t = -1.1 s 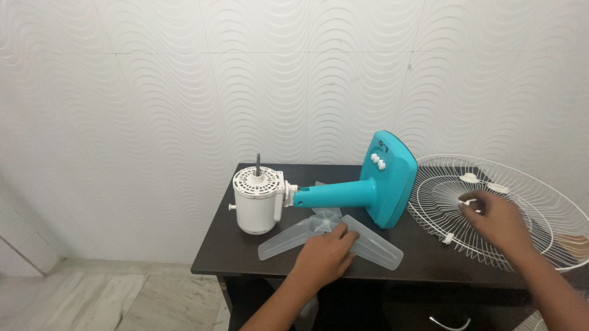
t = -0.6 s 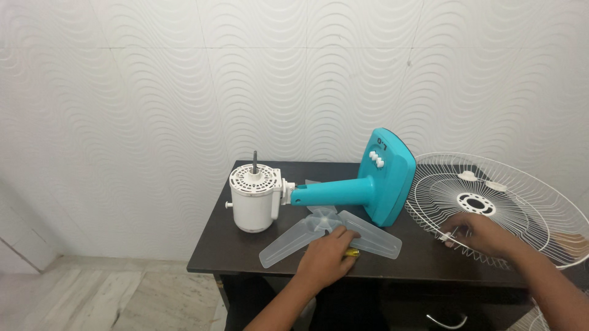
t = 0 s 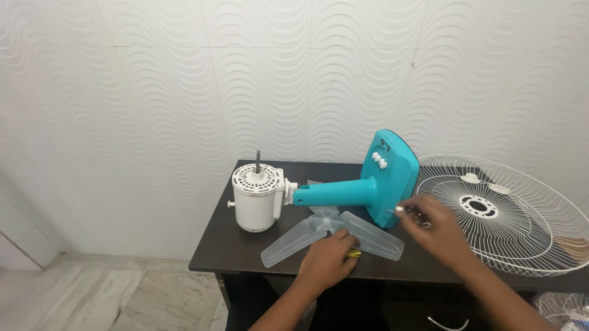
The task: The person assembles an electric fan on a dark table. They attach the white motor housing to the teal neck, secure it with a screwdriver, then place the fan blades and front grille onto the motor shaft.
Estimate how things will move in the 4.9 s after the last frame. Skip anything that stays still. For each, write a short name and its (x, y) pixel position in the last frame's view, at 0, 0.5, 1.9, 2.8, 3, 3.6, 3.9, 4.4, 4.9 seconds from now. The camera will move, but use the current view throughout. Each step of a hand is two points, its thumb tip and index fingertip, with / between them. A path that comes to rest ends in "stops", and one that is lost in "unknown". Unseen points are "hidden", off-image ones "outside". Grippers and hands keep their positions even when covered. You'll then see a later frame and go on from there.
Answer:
white wire fan grille: (479, 206) (479, 206) (479, 206) (509, 131) (473, 102) (283, 135) (253, 146) (250, 168) (252, 181)
yellow-handled screwdriver: (352, 254) (354, 256) (352, 259) (352, 259) (352, 264) (224, 202) (203, 223) (199, 240) (172, 258)
small white plastic clip: (399, 211) (337, 216) (325, 219) stops
white domed blade cap: (470, 177) (470, 177) (470, 177) (489, 103) (446, 74) (248, 112) (214, 125) (212, 147) (212, 162)
white plastic ring nut: (499, 188) (499, 188) (499, 188) (523, 110) (480, 78) (281, 107) (249, 116) (247, 139) (245, 150)
left hand: (355, 260)/(355, 246) (357, 263)/(350, 252) (356, 264)/(358, 246) (355, 264)/(355, 249) (364, 258)/(361, 248) (227, 191)/(230, 174) (203, 215)/(204, 203) (199, 230)/(201, 216) (195, 246)/(169, 210)
right hand: (400, 216)/(399, 209) (345, 219)/(340, 213) (420, 222)/(438, 216) (489, 187)/(489, 177) (465, 165)/(471, 152) (320, 209)/(301, 190) (295, 223)/(279, 205) (291, 240)/(276, 221) (295, 253)/(279, 237)

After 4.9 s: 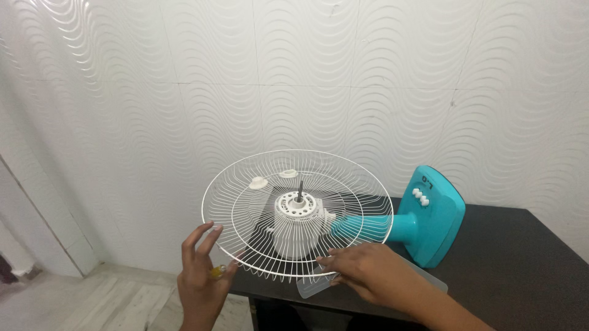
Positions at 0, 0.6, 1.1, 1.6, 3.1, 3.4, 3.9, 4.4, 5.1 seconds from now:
yellow-handled screwdriver: (216, 272) (242, 177) (256, 168) hidden (367, 183) (412, 220) outside (320, 252) (293, 243)
white domed blade cap: (258, 183) (258, 180) (263, 175) (290, 161) (404, 193) (446, 223) (498, 249) (502, 260) (513, 261)
white plastic ring nut: (288, 174) (288, 174) (288, 174) (291, 173) (391, 182) (444, 213) (513, 248) (504, 257) (441, 194)
left hand: (236, 262)/(217, 225) (246, 186)/(249, 175) (260, 183)/(256, 168) (294, 174)/(291, 165) (408, 184)/(398, 176) (445, 211)/(431, 190) outside/(469, 324) (314, 275)/(331, 245) (279, 264)/(293, 256)
right hand: (334, 279)/(319, 261) (333, 280)/(320, 262) (332, 281)/(321, 261) (332, 279)/(321, 262) (393, 203)/(391, 181) (440, 233)/(436, 209) (510, 260)/(516, 252) (503, 265)/(512, 265) (432, 196)/(434, 185)

